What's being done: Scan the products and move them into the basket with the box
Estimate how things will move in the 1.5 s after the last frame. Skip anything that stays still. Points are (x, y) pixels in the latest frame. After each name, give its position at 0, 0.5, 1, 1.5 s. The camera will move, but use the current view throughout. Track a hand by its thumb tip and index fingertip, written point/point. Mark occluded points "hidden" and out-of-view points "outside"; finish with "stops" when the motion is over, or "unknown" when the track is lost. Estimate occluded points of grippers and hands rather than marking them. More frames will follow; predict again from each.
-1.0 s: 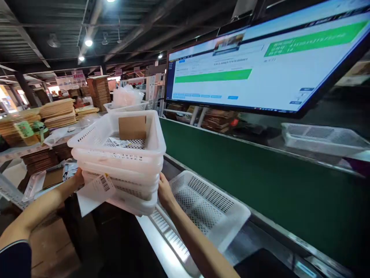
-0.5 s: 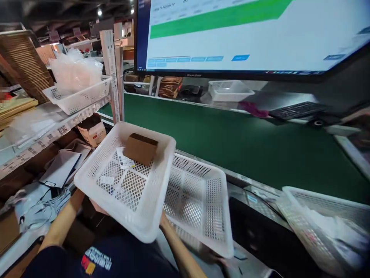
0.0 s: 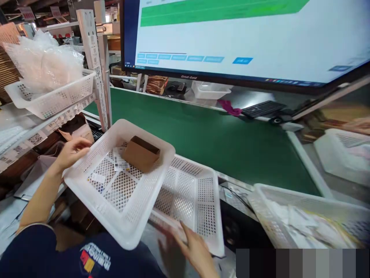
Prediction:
white perforated basket: (120, 178) (134, 187) stops
white perforated basket: (186, 201) (185, 217) (192, 220) (192, 220)
white barcode label: (120, 161) (123, 152) (127, 143) (180, 217)
left hand: (92, 149)/(93, 146) (118, 162)/(119, 147) (120, 144)/(122, 144) (171, 210)/(169, 209)
right hand: (173, 229)/(175, 221) (183, 261)/(183, 247) unknown

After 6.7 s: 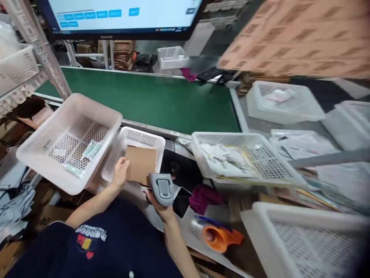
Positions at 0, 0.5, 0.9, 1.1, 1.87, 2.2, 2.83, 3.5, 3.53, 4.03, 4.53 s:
brown cardboard box: (140, 164) (142, 172) (138, 160) stops
gray barcode scanner: hidden (175, 194) (182, 210) (171, 209) (153, 196) (159, 209) (162, 197) (155, 193) (155, 193) (140, 188) (163, 193)
small pale green tube: (89, 148) (89, 148) (89, 148) (94, 149) (127, 153) (135, 159) (136, 149) (122, 169) stops
small pale green tube: (94, 151) (94, 151) (94, 151) hidden hidden hidden hidden (99, 146) (99, 143) (115, 138) (137, 165)
left hand: (130, 159)/(127, 160) (139, 176)/(137, 167) (135, 173)/(135, 159) (103, 155)/(105, 154) (115, 153)/(115, 153) (123, 160)/(123, 161) (135, 156)/(130, 152) (98, 153)/(95, 149) (99, 150)/(95, 147) (125, 148)/(114, 143) (72, 172)/(77, 170)

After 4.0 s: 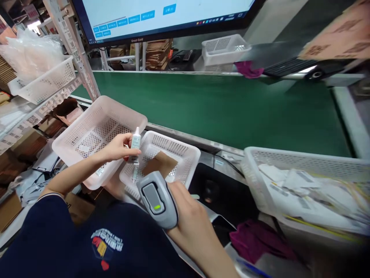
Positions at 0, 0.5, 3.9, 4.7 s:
gray barcode scanner: (157, 200) (186, 214) (198, 192) (174, 188)
white barcode label: hidden hidden (113, 128) (165, 175)
small pale green tube: (136, 141) (157, 174) hidden hidden
left hand: (145, 154)/(134, 147) (92, 168)/(96, 167) (104, 126)/(108, 129) (112, 137)/(108, 133)
right hand: (164, 204)/(157, 191) (185, 217)/(179, 199) (187, 191)/(184, 180) (175, 196)/(174, 187)

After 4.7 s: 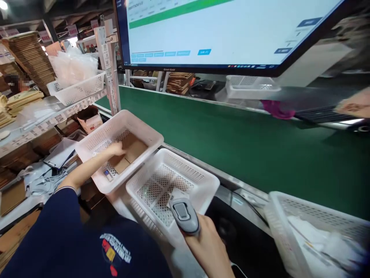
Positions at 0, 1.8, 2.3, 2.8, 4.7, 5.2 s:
gray barcode scanner: (184, 214) (179, 223) (167, 206) (170, 212) hidden hidden
small purple-labeled product: (108, 175) (115, 167) (148, 165) (156, 178) stops
left hand: (127, 147)/(124, 142) (118, 165)/(118, 163) (146, 155)/(152, 161) (156, 160)/(157, 158) unknown
right hand: (185, 222)/(184, 212) (176, 230)/(174, 215) (164, 212)/(163, 201) (171, 220)/(168, 205) unknown

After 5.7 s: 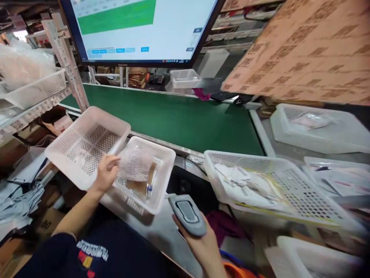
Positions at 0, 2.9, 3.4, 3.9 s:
flat brown cardboard box: hidden (99, 140) (133, 153) (138, 169)
gray barcode scanner: (187, 214) hidden hidden (182, 183)
left hand: (114, 164)/(118, 159) (92, 143)/(87, 141) (100, 135)/(99, 135) (93, 129)/(93, 130)

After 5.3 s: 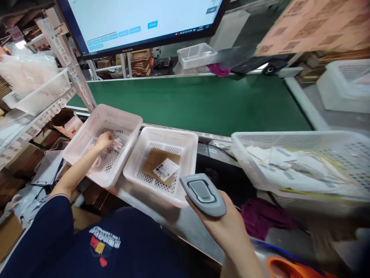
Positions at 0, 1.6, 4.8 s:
gray barcode scanner: (202, 195) (167, 187) hidden
clear packet with pink product: (116, 144) (149, 158) hidden
clear packet with pink product: (99, 161) (100, 148) hidden
left hand: (112, 142)/(111, 139) (98, 146)/(96, 143) (103, 134)/(104, 131)
right hand: (189, 194)/(196, 191) (163, 194)/(162, 184) unknown

